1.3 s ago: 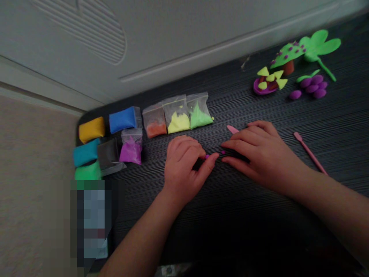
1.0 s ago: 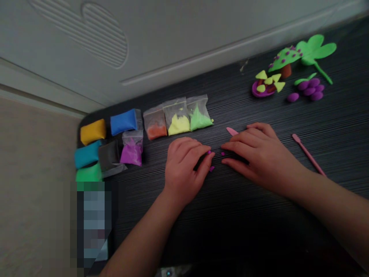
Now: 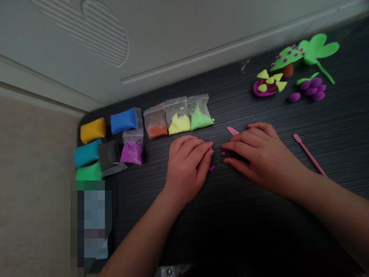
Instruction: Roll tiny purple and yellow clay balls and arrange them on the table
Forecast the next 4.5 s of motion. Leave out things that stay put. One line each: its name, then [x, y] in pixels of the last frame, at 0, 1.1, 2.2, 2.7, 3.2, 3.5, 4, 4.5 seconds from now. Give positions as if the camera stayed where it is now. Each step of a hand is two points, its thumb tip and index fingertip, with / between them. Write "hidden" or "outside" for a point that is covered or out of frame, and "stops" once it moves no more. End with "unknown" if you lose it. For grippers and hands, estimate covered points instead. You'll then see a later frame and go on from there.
right hand: [230, 159]/[222, 149] [234, 168]/[225, 156] [233, 165]/[223, 155] [227, 158]/[220, 152] [226, 156]/[227, 151] [237, 159]/[228, 147] [226, 160]/[227, 150] [229, 159]/[227, 152]

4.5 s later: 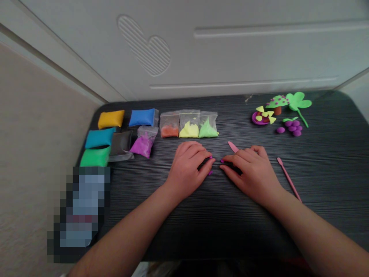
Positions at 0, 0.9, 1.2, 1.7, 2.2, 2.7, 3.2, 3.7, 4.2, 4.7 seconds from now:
right hand: [226, 168]/[225, 162] [228, 167]/[222, 157] [228, 167]/[221, 158] [231, 170]/[223, 161] [231, 172]/[222, 163] [231, 172]/[222, 162] [230, 172]/[222, 162] [229, 177]/[220, 166] [231, 173]/[223, 162] [241, 168]/[229, 158]

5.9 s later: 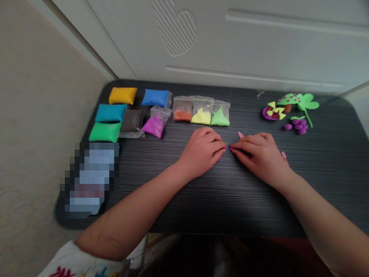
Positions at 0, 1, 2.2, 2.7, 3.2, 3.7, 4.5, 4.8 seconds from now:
small purple clay lump: [224, 149] [222, 147] hidden [200, 138] stops
left hand: [226, 150]/[227, 147] [225, 151]/[224, 148] [202, 129]/[201, 126] stops
right hand: [235, 152]/[231, 149] [246, 150]/[241, 143] [238, 171]/[235, 163] [245, 179]/[236, 166] [244, 176]/[235, 165] [243, 178]/[234, 165] [249, 173]/[241, 159] [245, 173]/[237, 160]

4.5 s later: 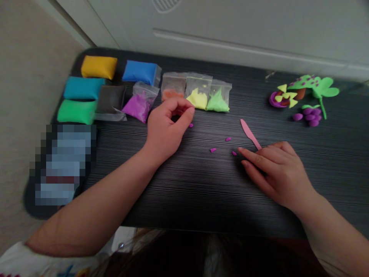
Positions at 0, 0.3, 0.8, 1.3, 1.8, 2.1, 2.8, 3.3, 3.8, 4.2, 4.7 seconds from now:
tiny purple clay piece: [234, 153] [234, 153] [234, 153] [234, 153] [232, 159] [232, 150] [227, 143] [227, 144] [228, 142] [228, 142] [234, 143]
right hand: [246, 168]/[238, 152] [242, 168]/[234, 153] [241, 171]/[231, 156] [245, 163]/[241, 146] [237, 166]/[235, 160] [238, 156]/[234, 153] [231, 151]/[231, 146] [229, 150]/[231, 145] [231, 149]/[231, 145] [232, 148]/[231, 144] [238, 149]/[237, 144]

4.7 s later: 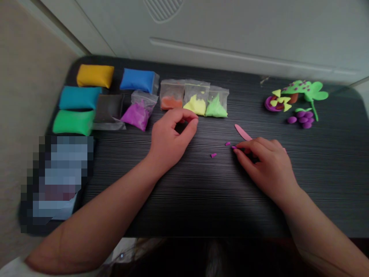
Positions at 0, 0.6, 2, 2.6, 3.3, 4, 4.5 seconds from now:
small purple clay piece: [213, 155] [213, 155] [264, 146] [259, 155] [256, 154] [253, 154] [251, 157]
right hand: [238, 153]/[237, 148] [219, 164]/[217, 155] [255, 151]/[256, 147] [247, 161]/[257, 158] [246, 170]/[243, 171] [252, 162]/[250, 153] [249, 165]/[245, 158]

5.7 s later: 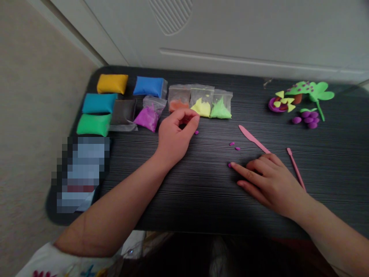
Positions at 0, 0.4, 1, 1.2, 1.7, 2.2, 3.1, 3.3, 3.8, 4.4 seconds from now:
right hand: [242, 185]/[230, 167] [241, 182]/[233, 163] [239, 181]/[229, 164] [243, 176]/[234, 158] [243, 178]/[231, 165] [242, 179]/[233, 161] [242, 179]/[233, 162] [245, 178]/[236, 158] [244, 178]/[234, 163] [237, 178]/[231, 163]

